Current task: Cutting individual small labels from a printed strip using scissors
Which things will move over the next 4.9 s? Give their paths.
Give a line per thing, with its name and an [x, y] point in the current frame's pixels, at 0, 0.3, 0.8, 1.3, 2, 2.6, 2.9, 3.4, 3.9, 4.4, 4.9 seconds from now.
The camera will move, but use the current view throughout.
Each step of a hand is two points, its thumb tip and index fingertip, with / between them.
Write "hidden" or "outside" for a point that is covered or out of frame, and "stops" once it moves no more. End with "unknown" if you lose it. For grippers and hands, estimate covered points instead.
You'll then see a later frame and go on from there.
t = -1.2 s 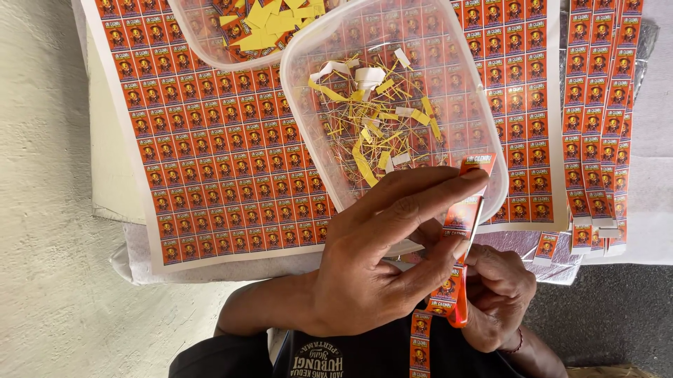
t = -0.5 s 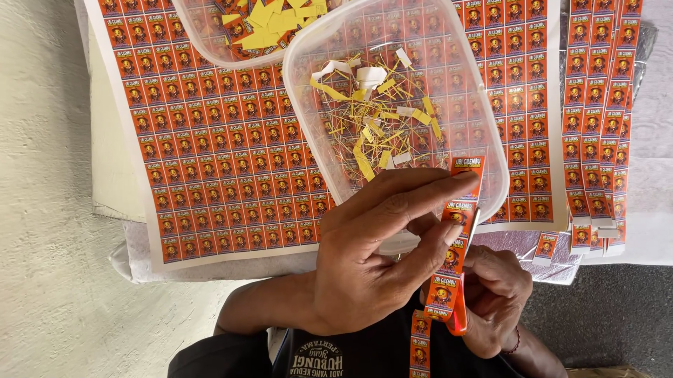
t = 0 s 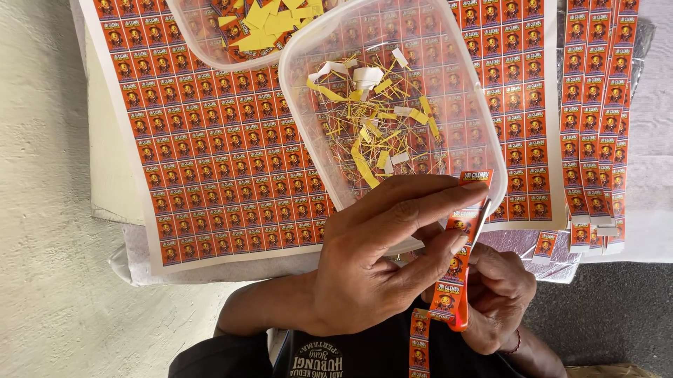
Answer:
left hand: [461, 225]/[476, 193] [461, 226]/[478, 193] [459, 225]/[478, 190] [451, 222]/[465, 183] [452, 222]/[462, 181] [463, 231]/[479, 194] stops
right hand: [434, 283]/[434, 268] [440, 282]/[433, 264] [444, 291]/[436, 254] [441, 292]/[433, 269] [440, 293]/[434, 270] [439, 287]/[437, 254] [444, 290]/[437, 252] [450, 294]/[441, 249] [443, 300]/[439, 263] [449, 289]/[442, 251] [453, 296]/[445, 252]

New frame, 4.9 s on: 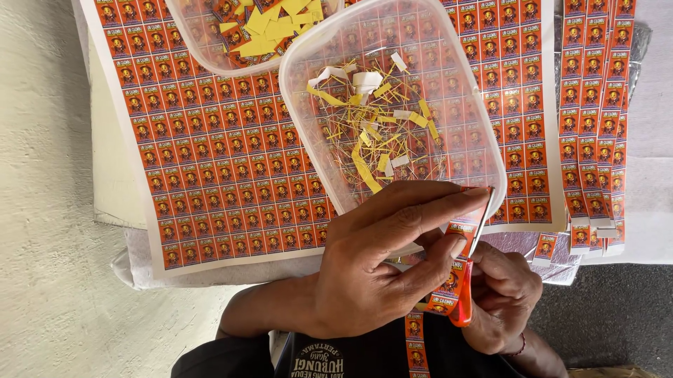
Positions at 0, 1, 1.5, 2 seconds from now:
red-handled scissors: [470, 260] [513, 259] [568, 213] [668, 146]
strip of orange printed labels: [440, 305] [320, 297] hidden hidden
left hand: [462, 233]/[479, 198] [268, 233]/[169, 140] unknown
right hand: [453, 298]/[445, 254] [468, 295]/[475, 246] [514, 245]/[528, 230] [584, 151]/[629, 121]

